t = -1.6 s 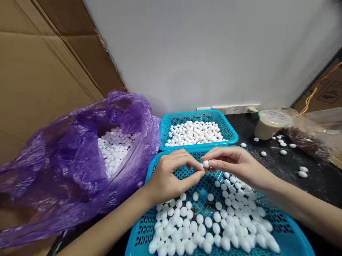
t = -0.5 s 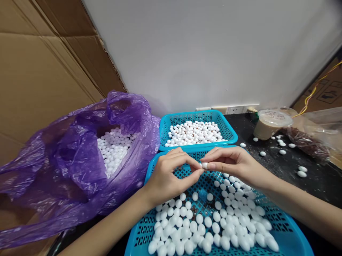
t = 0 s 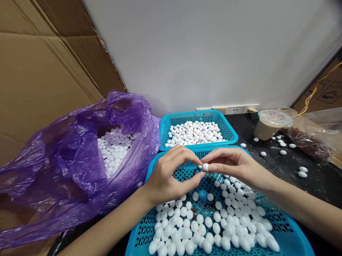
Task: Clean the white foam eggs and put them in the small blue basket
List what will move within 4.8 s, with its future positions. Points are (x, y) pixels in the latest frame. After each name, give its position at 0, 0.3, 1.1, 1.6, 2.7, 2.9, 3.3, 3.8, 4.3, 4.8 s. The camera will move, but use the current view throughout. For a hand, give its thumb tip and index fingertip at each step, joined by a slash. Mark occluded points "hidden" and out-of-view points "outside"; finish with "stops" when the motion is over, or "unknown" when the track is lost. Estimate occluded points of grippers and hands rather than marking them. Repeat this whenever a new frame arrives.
left hand: (201, 172)/(200, 167) (205, 176)/(206, 164) (204, 177)/(210, 171) (204, 178)/(210, 166) (201, 168)/(204, 159) (200, 173)/(203, 172) (195, 197)/(200, 198) (199, 214)/(209, 216) (195, 206)/(205, 209) (194, 206)/(201, 212)
right hand: (210, 170)/(204, 163) (211, 171)/(206, 159) (211, 174)/(205, 164) (213, 174)/(206, 157) (221, 140)/(219, 133) (220, 140)/(216, 134) (211, 157)/(208, 153) (208, 168)/(205, 166) (208, 170)/(205, 168) (213, 188)/(208, 193)

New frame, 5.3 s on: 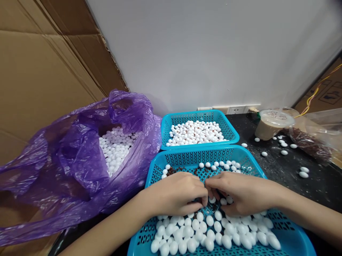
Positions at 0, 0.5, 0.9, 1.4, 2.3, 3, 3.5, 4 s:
white foam egg: (212, 199) (212, 182) (211, 167) (212, 168) (210, 170) (212, 175) (211, 180) (210, 178)
left hand: (201, 205)/(205, 209) (209, 195)/(213, 200) (208, 185)/(212, 188) (208, 182)/(211, 183) (208, 179)/(210, 179) (208, 182)/(217, 171) (209, 182)/(216, 175) (207, 180)/(215, 174)
right hand: (230, 208)/(216, 204) (217, 200)/(210, 191) (214, 165)/(211, 157) (215, 167)/(211, 155) (214, 169)/(215, 161) (215, 175)/(215, 163) (215, 180)/(215, 167) (213, 178)/(216, 167)

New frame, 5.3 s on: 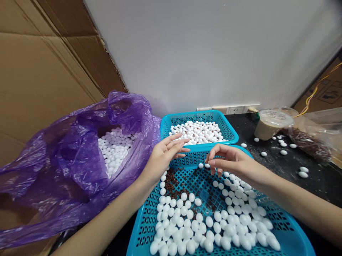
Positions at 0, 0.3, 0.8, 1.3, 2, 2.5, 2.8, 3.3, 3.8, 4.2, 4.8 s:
white foam egg: (215, 183) (215, 183) (215, 183) (212, 184) (212, 184) (212, 185) (211, 184) (208, 172) (205, 161) (205, 163) (204, 166)
left hand: (185, 142)/(184, 135) (200, 173)/(207, 173) (194, 166)/(191, 169) (184, 172)/(181, 175) (193, 188)/(198, 187) (193, 193)/(198, 196) (196, 191)/(198, 194) (200, 182)/(207, 184) (200, 168)/(201, 168) (199, 171)/(202, 170) (202, 172)/(202, 174)
right hand: (209, 163)/(212, 161) (211, 179)/(208, 174) (217, 186)/(211, 180) (215, 186)/(211, 182) (215, 187)/(211, 183) (216, 187)/(210, 183) (215, 187)/(211, 183) (210, 174)/(206, 171) (209, 161)/(206, 161) (208, 163)/(203, 164) (207, 166)/(199, 165)

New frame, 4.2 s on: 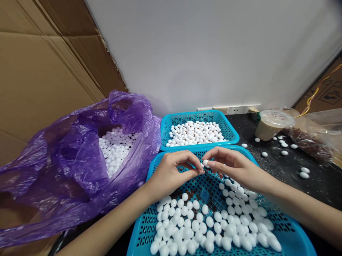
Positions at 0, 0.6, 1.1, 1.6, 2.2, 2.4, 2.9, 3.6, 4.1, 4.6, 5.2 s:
white foam egg: (206, 163) (205, 166) (205, 167) (205, 169) (205, 169) (205, 167) (206, 163) (206, 170) (207, 167) (213, 147) hidden
left hand: (200, 171)/(203, 170) (202, 172)/(203, 174) (204, 174)/(201, 171) (203, 173)/(201, 171) (203, 172)/(201, 173) (202, 172)/(202, 174) (202, 170)/(202, 168) (204, 174)/(213, 168) (203, 174)/(214, 163) (203, 172)/(207, 151) (197, 177)/(201, 175)
right hand: (209, 163)/(204, 164) (208, 166)/(200, 164) (209, 168)/(199, 165) (209, 170)/(199, 166) (208, 170)/(201, 169) (208, 169)/(201, 169) (209, 164)/(204, 159) (209, 169)/(209, 165) (210, 168)/(208, 160) (216, 150)/(216, 144) (213, 155)/(210, 154)

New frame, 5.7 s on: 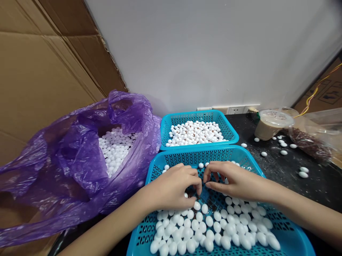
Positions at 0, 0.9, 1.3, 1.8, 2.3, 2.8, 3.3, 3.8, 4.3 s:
white foam egg: (217, 215) (217, 215) (216, 214) (208, 188) (206, 163) (206, 168) (206, 171) stops
left hand: (194, 198)/(199, 198) (198, 202)/(199, 206) (197, 202)/(199, 204) (199, 187)/(200, 187) (200, 164)/(200, 164) (201, 169)/(201, 171) (202, 172)/(202, 174) stops
right hand: (210, 185)/(206, 186) (216, 219)/(203, 212) (216, 211)/(208, 211) (212, 193)/(208, 189) (208, 168)/(206, 161) (209, 174)/(206, 168) (209, 177)/(208, 173) stops

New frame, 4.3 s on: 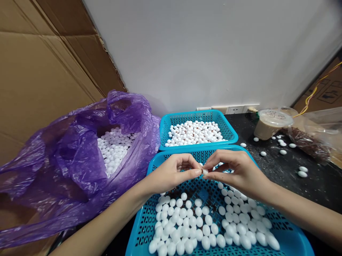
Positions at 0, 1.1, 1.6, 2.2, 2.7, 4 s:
white foam egg: (205, 171) (208, 156) hidden hidden hidden hidden
left hand: (203, 172)/(200, 174) (198, 161)/(192, 158) (199, 171)/(196, 171) (192, 179)/(195, 174) (191, 176)/(194, 174) (197, 176)/(202, 177)
right hand: (207, 176)/(207, 175) (209, 159)/(209, 154) (220, 141)/(216, 128) (215, 152)/(216, 150) (214, 152)/(215, 151) (221, 184)/(217, 185)

